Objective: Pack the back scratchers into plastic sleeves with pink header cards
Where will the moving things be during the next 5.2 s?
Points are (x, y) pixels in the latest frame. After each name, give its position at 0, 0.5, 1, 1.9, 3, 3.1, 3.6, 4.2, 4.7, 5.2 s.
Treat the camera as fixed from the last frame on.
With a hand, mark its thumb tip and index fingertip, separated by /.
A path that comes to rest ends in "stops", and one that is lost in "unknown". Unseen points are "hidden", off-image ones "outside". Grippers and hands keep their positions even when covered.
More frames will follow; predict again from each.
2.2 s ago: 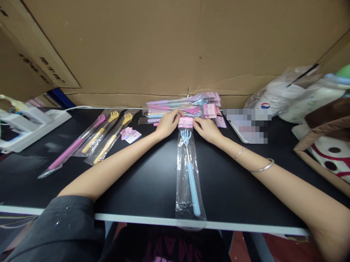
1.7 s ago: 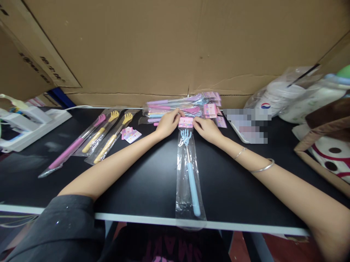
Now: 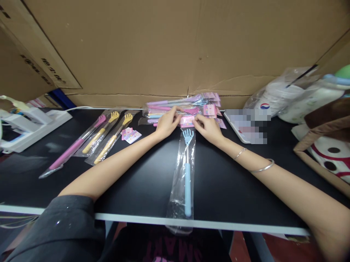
blue back scratcher in plastic sleeve with pink header: (186, 172) (193, 160) (202, 156) (178, 94) (183, 97) stops
yellow back scratcher in plastic sleeve: (113, 139) (113, 139) (113, 139) (113, 139) (113, 139) (113, 139) (113, 139) (112, 136) (105, 134) (154, 157)
left hand: (180, 115)/(183, 113) (188, 117)/(187, 124) (210, 145)/(200, 149) (169, 99)/(169, 99) (178, 96)/(180, 94) (178, 97)/(180, 95) (146, 118)/(148, 117) (115, 140)/(112, 134) (110, 136)/(107, 129) (155, 157)/(157, 147)
right hand: (193, 121)/(194, 126) (202, 109)/(205, 116) (213, 103)/(212, 113) (213, 92)/(216, 102) (212, 99)/(215, 100) (210, 104)/(211, 102) (199, 140)/(197, 142) (201, 145)/(199, 144) (202, 143)/(197, 142) (202, 138)/(198, 134)

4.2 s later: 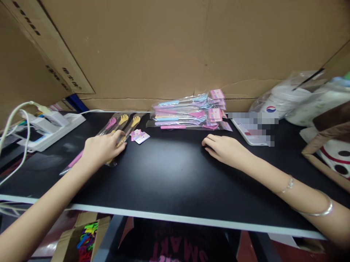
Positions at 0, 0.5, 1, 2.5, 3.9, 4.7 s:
yellow back scratcher in plastic sleeve: (122, 138) (116, 136) (163, 158) (194, 177) stops
left hand: (125, 142)/(122, 136) (121, 137)/(118, 131) (164, 158)/(165, 149) (189, 130)/(191, 124) (189, 124)/(192, 120) (191, 125)/(194, 121)
right hand: (207, 147)/(205, 146) (208, 145)/(203, 144) (208, 140)/(204, 136) (197, 152)/(191, 143) (197, 129)/(195, 127) (196, 131)/(195, 130)

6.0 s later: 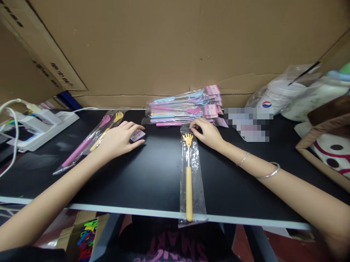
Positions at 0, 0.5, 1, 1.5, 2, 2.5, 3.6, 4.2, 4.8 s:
pink and white header card: (137, 135) (138, 132) (167, 125) (190, 122) (191, 122) (194, 120) stops
left hand: (144, 140)/(143, 131) (137, 135)/(138, 132) (163, 123)/(166, 121) (190, 120)/(192, 117) (184, 115)/(190, 118) (185, 123)/(187, 121) (187, 125)/(188, 126) (185, 122)/(186, 122) (185, 123)/(186, 122)
right hand: (193, 129)/(191, 130) (193, 129)/(191, 130) (192, 129)/(190, 129) (197, 119)/(198, 126) (194, 122)/(196, 123) (197, 118)/(199, 120) (199, 116)/(201, 119) (197, 117)/(201, 121) (196, 118)/(200, 122)

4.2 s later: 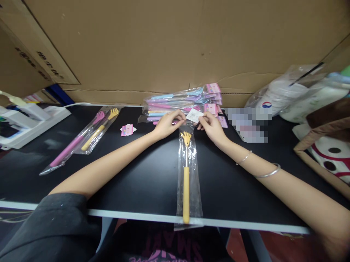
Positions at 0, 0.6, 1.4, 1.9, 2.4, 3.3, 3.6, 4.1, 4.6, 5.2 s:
pink and white header card: (195, 116) (193, 117) (193, 117) (191, 118) (191, 119) (189, 121) stops
left hand: (184, 121)/(184, 120) (184, 122)/(184, 120) (183, 123)/(185, 114) (184, 123)/(186, 113) (184, 122)/(191, 113) (184, 121)/(191, 115) (185, 121)/(190, 117) (185, 122)/(189, 119) (186, 122)/(188, 120) (185, 120)/(186, 119)
right hand: (196, 116)/(200, 120) (196, 117)/(199, 121) (198, 116)/(198, 120) (195, 118)/(198, 122) (195, 118)/(197, 122) (195, 123)/(194, 119) (195, 122)/(194, 120) (196, 121)/(193, 120) (197, 121)/(192, 121) (193, 126)/(189, 119)

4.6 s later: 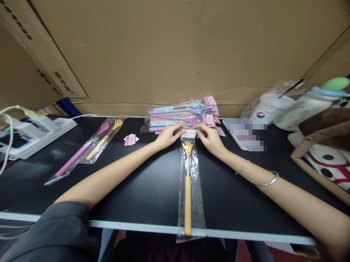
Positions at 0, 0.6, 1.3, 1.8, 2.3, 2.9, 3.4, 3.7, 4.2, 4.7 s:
right hand: (196, 131)/(191, 130) (192, 135)/(188, 129) (192, 134)/(189, 131) (192, 134)/(191, 132) (192, 134)/(190, 131) (192, 134)/(190, 131) (191, 134)/(195, 123) (191, 133)/(192, 133) stops

